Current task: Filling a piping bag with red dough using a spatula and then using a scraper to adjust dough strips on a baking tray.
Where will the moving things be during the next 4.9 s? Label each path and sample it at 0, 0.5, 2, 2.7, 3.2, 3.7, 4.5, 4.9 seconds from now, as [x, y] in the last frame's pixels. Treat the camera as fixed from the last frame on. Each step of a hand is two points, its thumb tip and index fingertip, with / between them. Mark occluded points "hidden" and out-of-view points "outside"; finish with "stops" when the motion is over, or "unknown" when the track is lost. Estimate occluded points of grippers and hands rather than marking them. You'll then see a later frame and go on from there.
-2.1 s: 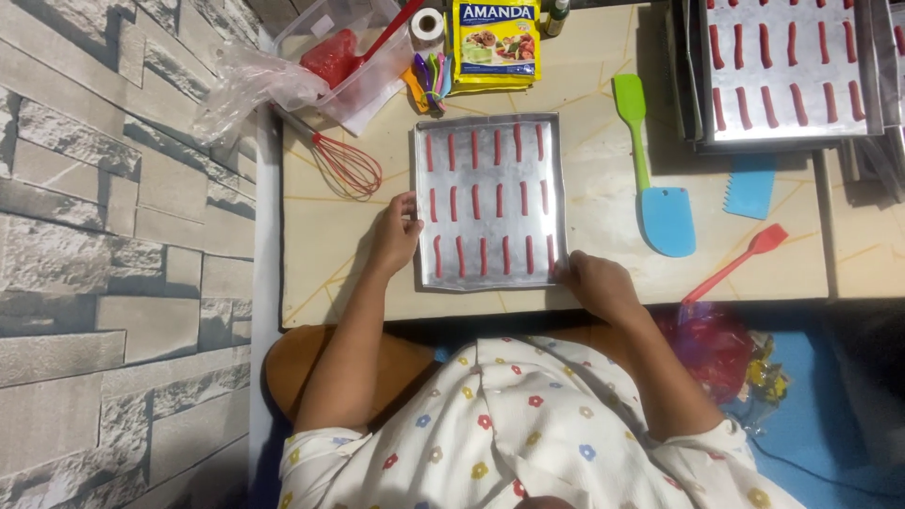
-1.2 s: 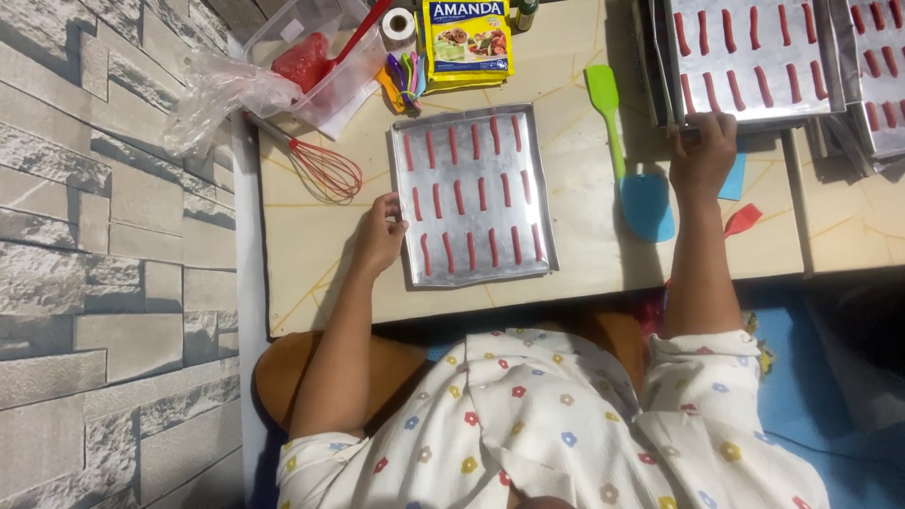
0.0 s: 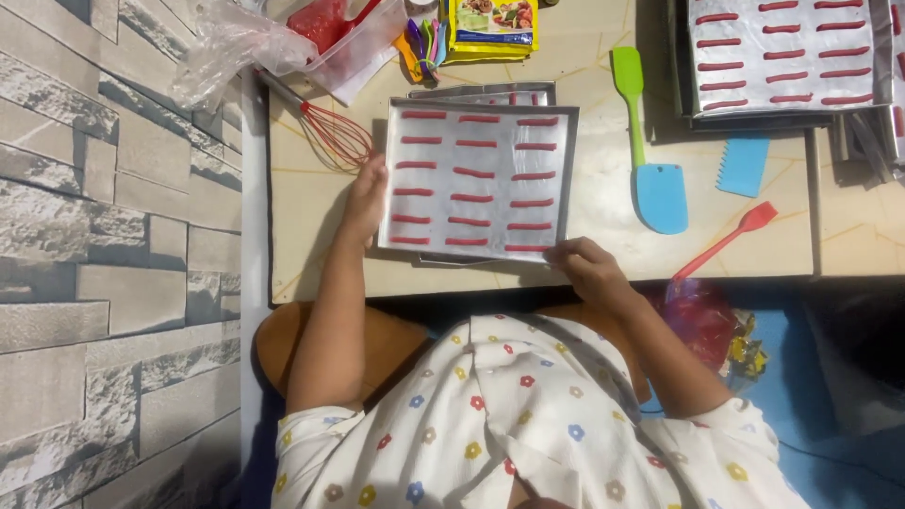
metal baking tray with red dough strips: [475, 181] [490, 170] [489, 170] [488, 171] hidden hidden hidden hidden
metal baking tray with red dough strips: [782, 42] [782, 42] [789, 39] [642, 65] [490, 158] [492, 165] stops
blue rounded dough scraper: [660, 198] [660, 198] [660, 198] [660, 198] [660, 198] [655, 186] [622, 154] [586, 140]
left hand: [379, 163]/[385, 153] [404, 190]/[397, 162] [405, 181]/[398, 159] [392, 168]/[392, 153] [406, 174]/[406, 178] [415, 190]/[406, 192] [416, 189]/[407, 174] [417, 190]/[408, 174]
right hand: [554, 258]/[555, 265] [578, 236]/[577, 241] [746, 122]/[729, 126] [682, 168]/[677, 177] [565, 214]/[564, 231] [617, 203]/[634, 193] [630, 165]/[631, 155] [596, 138]/[613, 122]

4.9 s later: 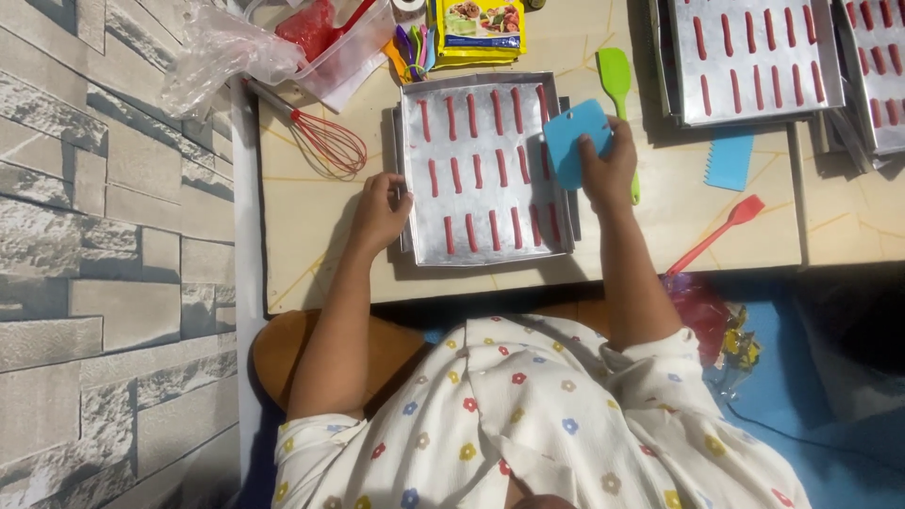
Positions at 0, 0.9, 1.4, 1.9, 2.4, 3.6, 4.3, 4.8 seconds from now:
blue rounded dough scraper: [577, 141] [570, 153] [570, 132] [518, 137] [508, 145] [450, 153] [429, 159] [447, 194]
left hand: [411, 197]/[402, 181] [412, 197]/[401, 181] [412, 197]/[402, 182] [412, 197]/[403, 185] [409, 191]/[405, 197] [406, 188]/[402, 157] stops
right hand: [586, 139]/[602, 123] [579, 149]/[593, 130] [579, 137]/[587, 122] [537, 129]/[519, 127] [533, 136]/[514, 136] [473, 142]/[459, 143] [449, 144]/[440, 151] [473, 182]/[465, 185]

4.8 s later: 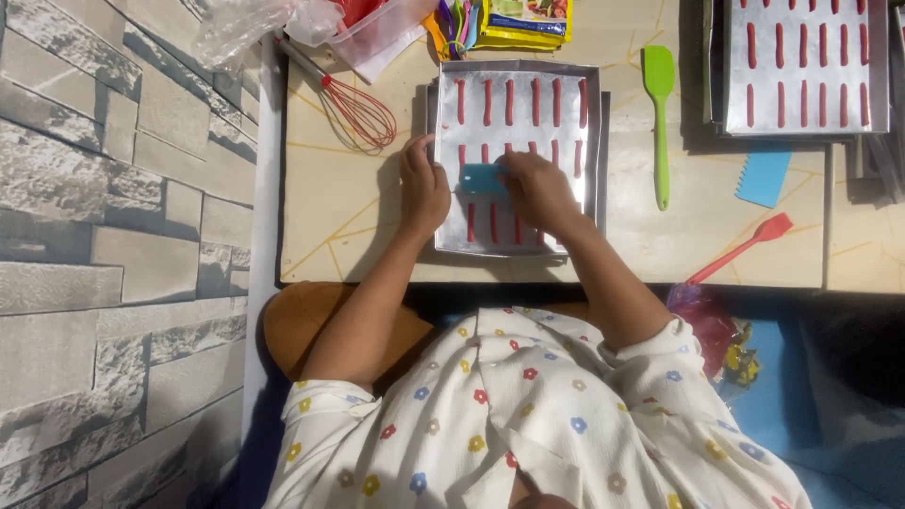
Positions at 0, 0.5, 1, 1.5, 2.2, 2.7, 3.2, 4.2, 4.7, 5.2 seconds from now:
blue rounded dough scraper: [484, 178] [482, 179] [520, 170] [542, 165] [539, 200] [504, 200] [496, 197] [502, 122] [477, 118] [486, 61]
right hand: [507, 170]/[498, 172] [505, 169]/[494, 173] [545, 167]/[533, 170] [569, 164]/[553, 161] [562, 193]/[550, 189] [530, 195]/[518, 193] [523, 187]/[510, 187] [524, 115]/[514, 115] [497, 113]/[487, 111] [502, 59]/[498, 49]

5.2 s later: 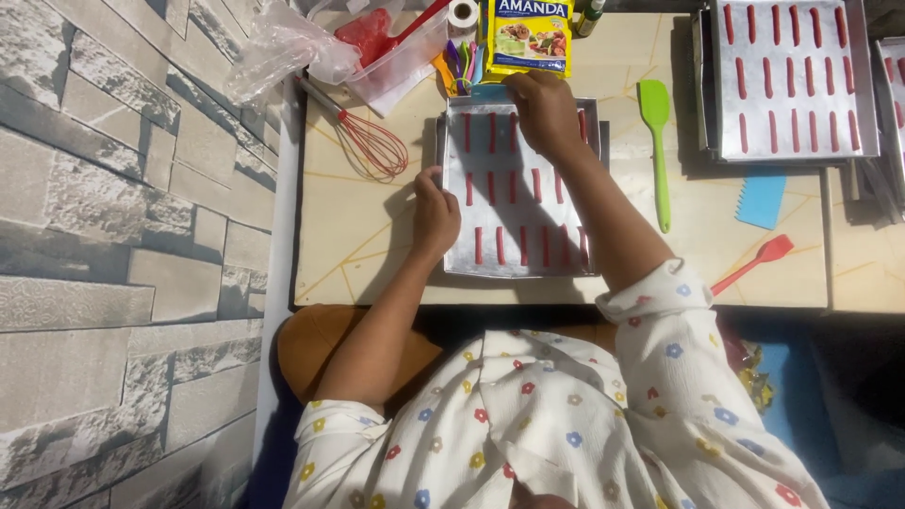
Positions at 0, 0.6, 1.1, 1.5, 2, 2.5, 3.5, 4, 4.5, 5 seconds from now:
blue rounded dough scraper: [491, 95] [506, 93] [540, 99] [548, 101] [515, 99] [493, 99] [475, 121] [468, 126] [467, 143] [472, 144]
right hand: [506, 93]/[501, 84] [523, 88]/[518, 80] [558, 92]/[549, 84] [569, 95]/[562, 93] [530, 92]/[531, 95] [507, 98]/[508, 98] [477, 115]/[476, 106] [471, 119]/[473, 102] [473, 140]/[471, 126] [481, 143]/[475, 131]

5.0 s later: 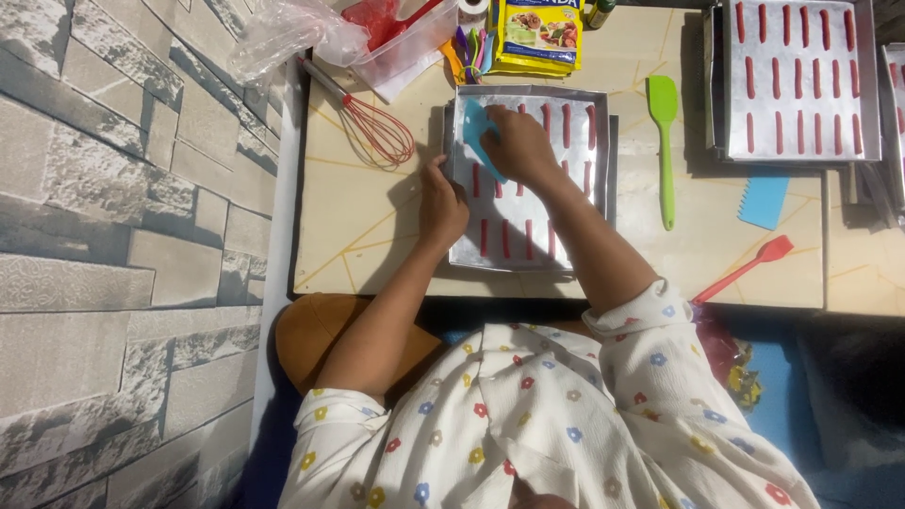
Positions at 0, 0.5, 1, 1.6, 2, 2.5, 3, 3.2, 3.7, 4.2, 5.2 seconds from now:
metal baking tray with red dough strips: [800, 78] [800, 78] [800, 78] [800, 78] [800, 78] [800, 78] [800, 78] [800, 78] [800, 78] [804, 84] [728, 95]
blue rounded dough scraper: [479, 136] [492, 84] [431, 22] [474, 53] [485, 41] [462, 45] [628, 133] [689, 178] [674, 221] stops
left hand: [453, 191]/[443, 160] [451, 184]/[446, 162] [452, 183]/[440, 160] [451, 186]/[445, 162] [451, 184]/[446, 162] [454, 183]/[446, 160] [448, 186]/[443, 161] [448, 186]/[442, 161] [447, 186]/[440, 162] [448, 185]/[440, 163] [440, 177]/[430, 154]
right hand: [489, 135]/[483, 122] [503, 95]/[506, 84] [452, 39]/[448, 21] [490, 62]/[488, 54] [500, 28]/[508, 27] [478, 40]/[483, 43] [628, 150]/[629, 140] [686, 191]/[693, 184] [716, 188]/[728, 177] [761, 165]/[745, 164] [746, 199]/[730, 193]

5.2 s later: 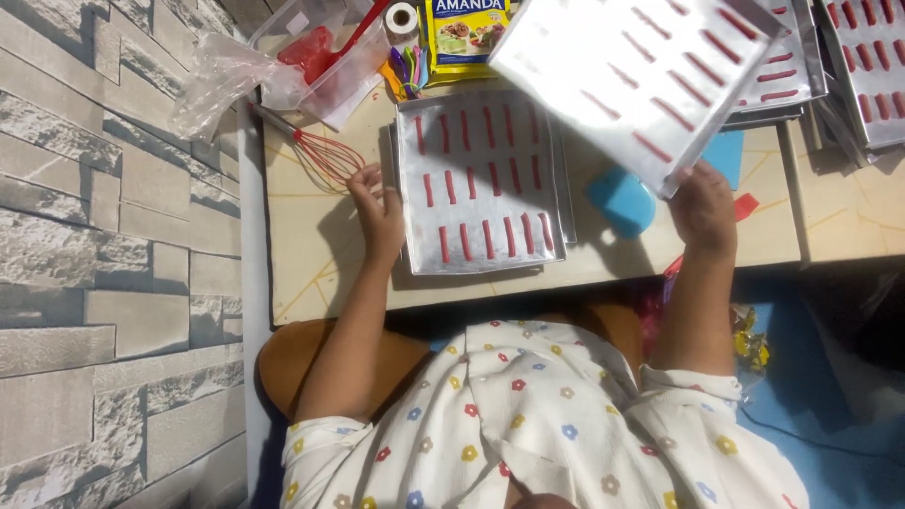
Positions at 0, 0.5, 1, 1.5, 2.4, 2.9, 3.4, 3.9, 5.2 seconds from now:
metal baking tray with red dough strips: [639, 68] [486, 172] stops
blue rounded dough scraper: [622, 202] [622, 202] [622, 202] [615, 194] [579, 140] [582, 141] [580, 135] [575, 114] [577, 188]
left hand: [391, 192]/[377, 171] [387, 201]/[378, 174] [394, 216]/[382, 183] [398, 204]/[380, 182] stops
right hand: [685, 164]/[669, 160] [587, 218]/[570, 216] [587, 211]/[582, 213] [612, 218]/[644, 178] [583, 149]/[592, 137] [583, 156]/[591, 153] [581, 148]/[590, 144] [577, 129]/[584, 129] [577, 199]/[589, 186]

